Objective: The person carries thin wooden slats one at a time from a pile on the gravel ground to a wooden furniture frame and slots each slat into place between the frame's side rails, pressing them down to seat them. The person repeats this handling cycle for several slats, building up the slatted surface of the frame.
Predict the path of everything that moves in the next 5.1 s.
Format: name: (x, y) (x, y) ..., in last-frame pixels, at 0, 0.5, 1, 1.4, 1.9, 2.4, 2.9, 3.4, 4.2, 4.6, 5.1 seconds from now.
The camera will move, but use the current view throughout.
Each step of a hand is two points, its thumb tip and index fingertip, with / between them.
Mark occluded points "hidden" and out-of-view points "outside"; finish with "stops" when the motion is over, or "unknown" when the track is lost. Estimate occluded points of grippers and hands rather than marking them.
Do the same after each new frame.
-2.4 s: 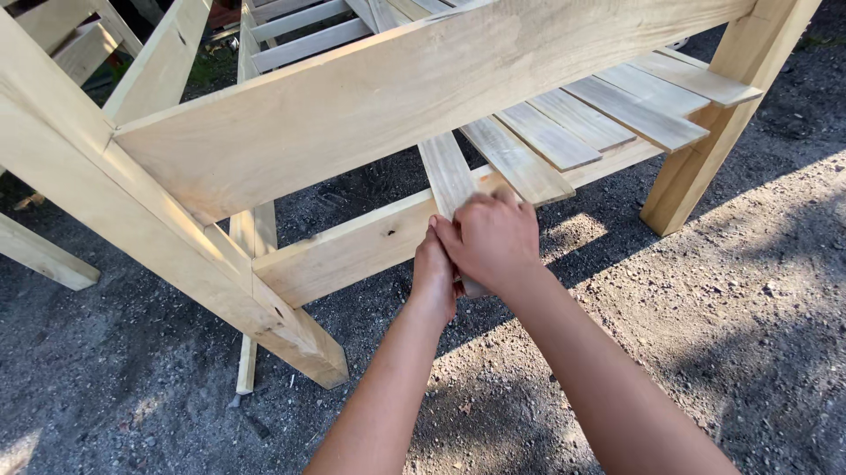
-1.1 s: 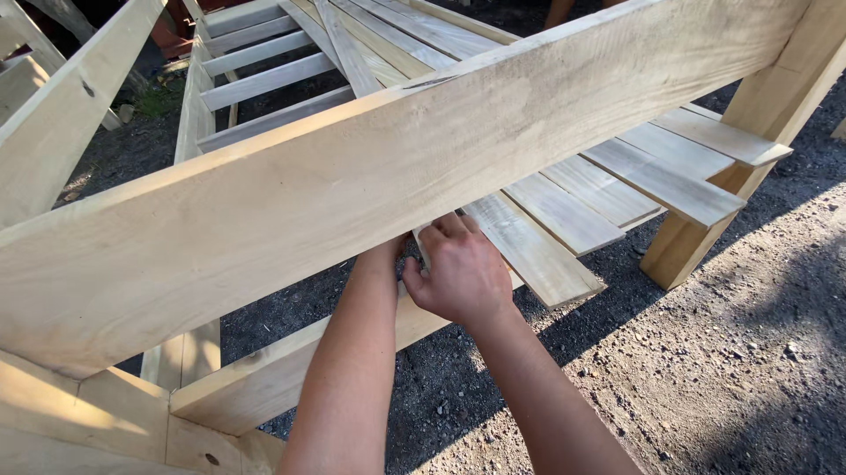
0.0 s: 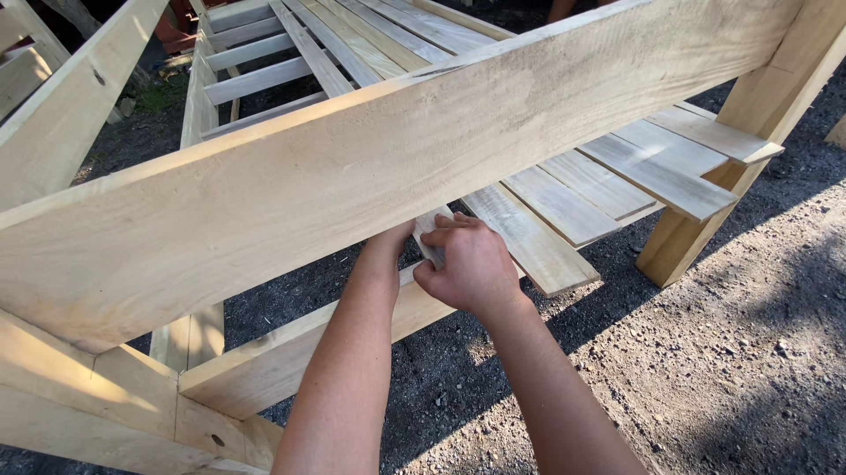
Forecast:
pale grayish wooden slat: (325, 70) (323, 72) (330, 71) (327, 70) (466, 210) stops
left hand: (418, 174)/(398, 162) (412, 174)/(387, 162) (426, 199)/(417, 190) (419, 224)/(414, 218) (378, 313)/(379, 268) (117, 465)/(110, 402) outside unknown
right hand: (429, 268)/(428, 241) (430, 271)/(420, 254) (463, 252)/(441, 238) (465, 261)/(451, 242) (459, 308)/(440, 253) (154, 432)/(118, 411) outside outside outside outside outside

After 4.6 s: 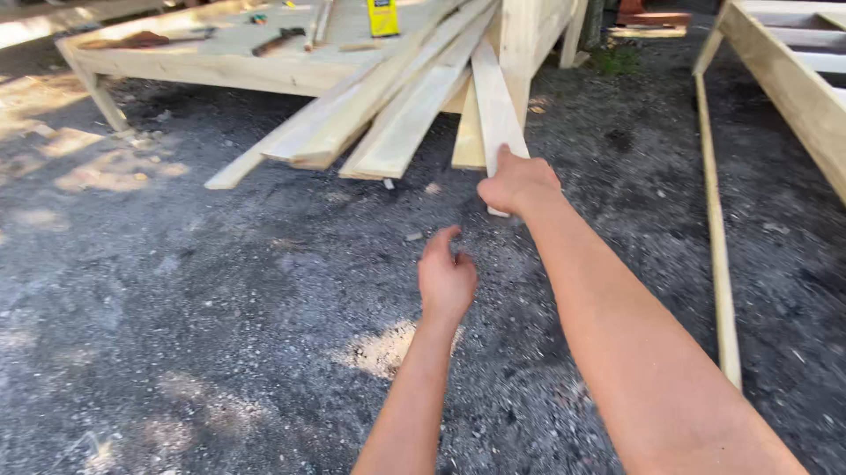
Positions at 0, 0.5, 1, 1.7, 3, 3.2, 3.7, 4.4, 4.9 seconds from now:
whitish wooden slat: (494, 103) (524, 154) (820, 403) outside (843, 412) outside outside outside outside
left hand: (459, 254)/(453, 227) (494, 224)/(516, 225) (558, 244)/(562, 253) outside outside outside (711, 367)/(652, 357) outside outside
right hand: (491, 191)/(504, 143) (518, 280)/(542, 216) outside (786, 468)/outside outside outside outside outside outside

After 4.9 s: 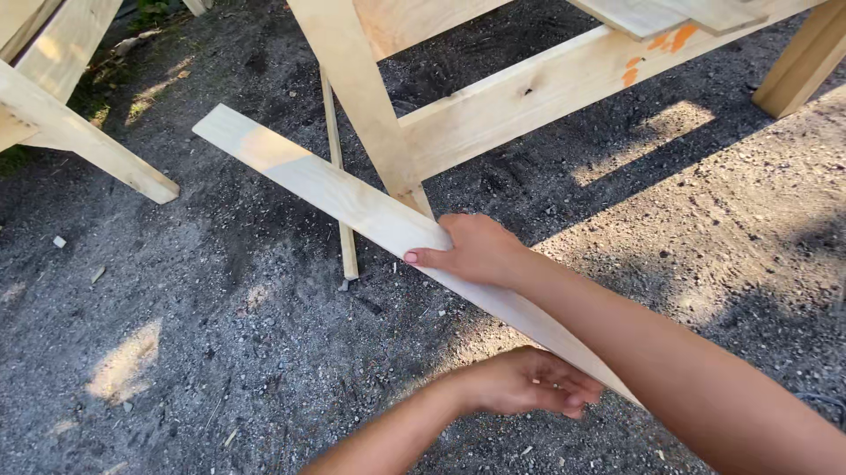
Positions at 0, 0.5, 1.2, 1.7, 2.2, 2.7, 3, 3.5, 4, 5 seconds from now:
whitish wooden slat: (416, 241) (553, 280) (623, 159) (738, 154) (715, 170) (628, 195) (649, 198) (639, 184) (612, 173) (773, 124)
left hand: (581, 410)/(604, 392) (426, 203)/(445, 204) (511, 82)/(522, 103) (647, 212)/(647, 215) (699, 180)/(678, 149) (543, 158)/(547, 181) (656, 262)/(654, 256) (599, 143)/(564, 137) (544, 107)/(513, 110) (716, 99)/(684, 101)
right hand: (410, 263)/(449, 249) (556, 272)/(579, 287) (738, 286)/(729, 171) (625, 144)/(632, 72) (633, 136)/(641, 95) (631, 241)/(642, 179) (533, 157)/(562, 106) (641, 222)/(671, 168) (613, 229)/(655, 192) outside

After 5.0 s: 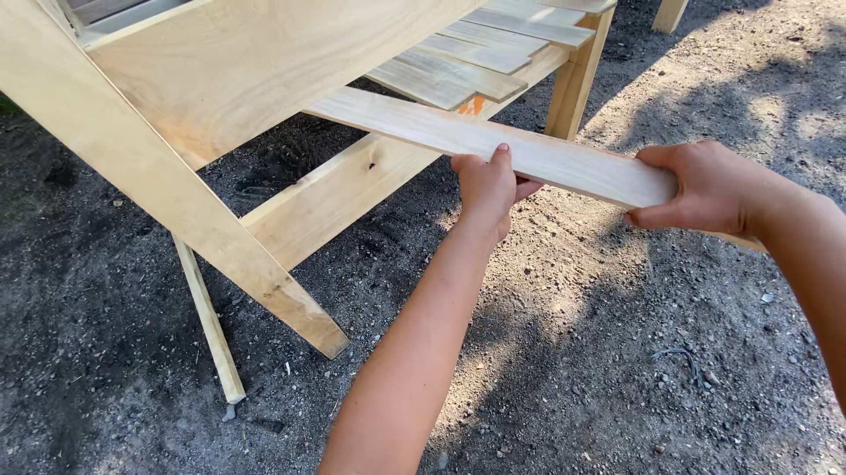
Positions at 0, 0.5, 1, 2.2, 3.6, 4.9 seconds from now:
whitish wooden slat: (542, 158) (493, 145) (508, 201) (468, 215) (437, 189) (266, 1)
left hand: (502, 147)/(484, 151) (444, 146)/(454, 145) (527, 252)/(526, 240) (422, 167)/(412, 168) (414, 166)/(429, 183) (349, 144)/(340, 135)
right hand: (622, 225)/(638, 181) (519, 225)/(551, 195) (400, 150)/(401, 110) (483, 292)/(483, 209) (457, 250)/(452, 185) (360, 154)/(360, 131)

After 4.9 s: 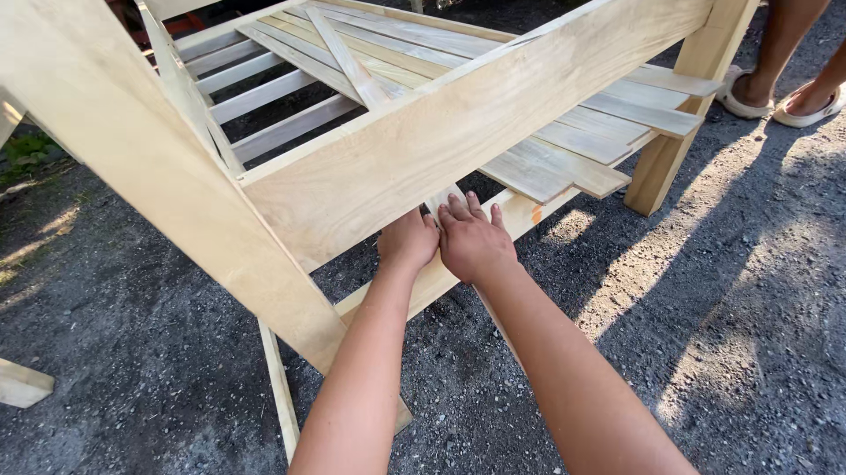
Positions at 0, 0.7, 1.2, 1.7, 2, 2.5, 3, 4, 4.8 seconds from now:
whitish wooden slat: (368, 86) (476, 229) (374, 93) (372, 89) (371, 89) (364, 95) (351, 94) (331, 98) (331, 93)
left hand: (430, 215)/(420, 204) (458, 216)/(446, 201) (440, 212)/(437, 211) (431, 227)/(416, 212) (433, 228)/(414, 224) (435, 229)/(410, 216) (435, 230)/(406, 210) (438, 229)/(409, 201) (444, 237)/(432, 206)
right hand: (442, 229)/(441, 204) (499, 284)/(493, 255) (449, 215)/(451, 206) (445, 227)/(450, 189) (447, 226)/(447, 194) (471, 234)/(461, 199) (481, 238)/(467, 202) (463, 240)/(451, 210) (483, 260)/(481, 218)

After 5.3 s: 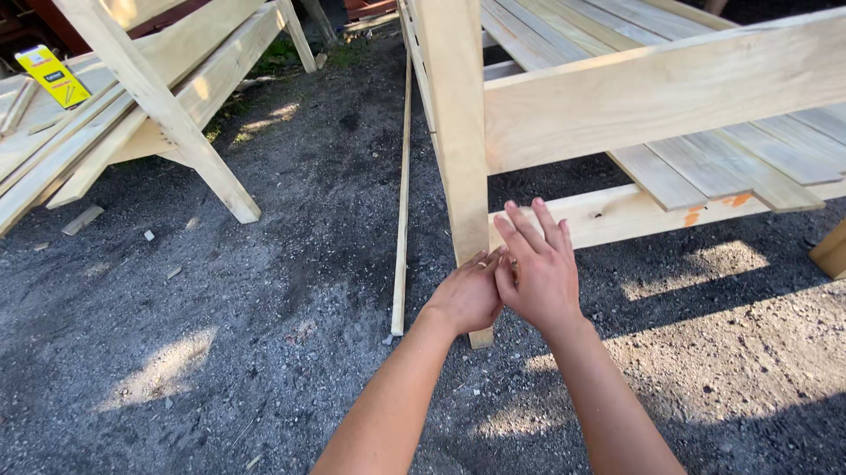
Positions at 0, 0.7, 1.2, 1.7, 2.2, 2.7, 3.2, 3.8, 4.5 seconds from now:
yellowish wooden slat: (99, 158) (99, 158) (99, 158) (123, 136) (89, 162) (98, 233) (194, 202) (364, 265) (391, 294)
left hand: (494, 292)/(507, 266) (188, 251)/(186, 225) (61, 247)/(41, 222) (117, 252)/(106, 235) (122, 254)/(119, 242) (160, 231)/(183, 238) (366, 290)/(382, 283) (321, 287)/(325, 289) (353, 280)/(364, 251)
right hand: (506, 263)/(500, 221) (244, 265)/(222, 225) (117, 211)/(92, 182) (165, 172)/(161, 160) (143, 215)/(144, 204) (137, 387)/(111, 354) (219, 279)/(225, 217) (296, 254)/(292, 198) (537, 429)/(510, 319)

